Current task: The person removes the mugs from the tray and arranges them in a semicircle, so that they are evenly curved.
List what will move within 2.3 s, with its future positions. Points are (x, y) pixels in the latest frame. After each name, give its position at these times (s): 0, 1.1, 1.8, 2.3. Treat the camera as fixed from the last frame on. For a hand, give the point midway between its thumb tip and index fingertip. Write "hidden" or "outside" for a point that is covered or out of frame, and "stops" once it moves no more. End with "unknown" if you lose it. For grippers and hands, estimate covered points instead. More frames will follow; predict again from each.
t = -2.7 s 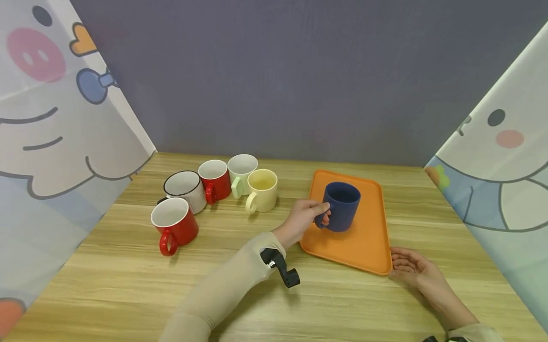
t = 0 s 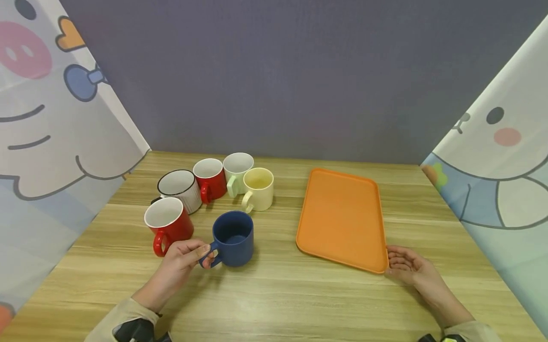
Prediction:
dark blue mug: (234, 238) (199, 242) (191, 242) (190, 243)
left hand: (206, 257) (170, 264) (163, 265) (162, 266)

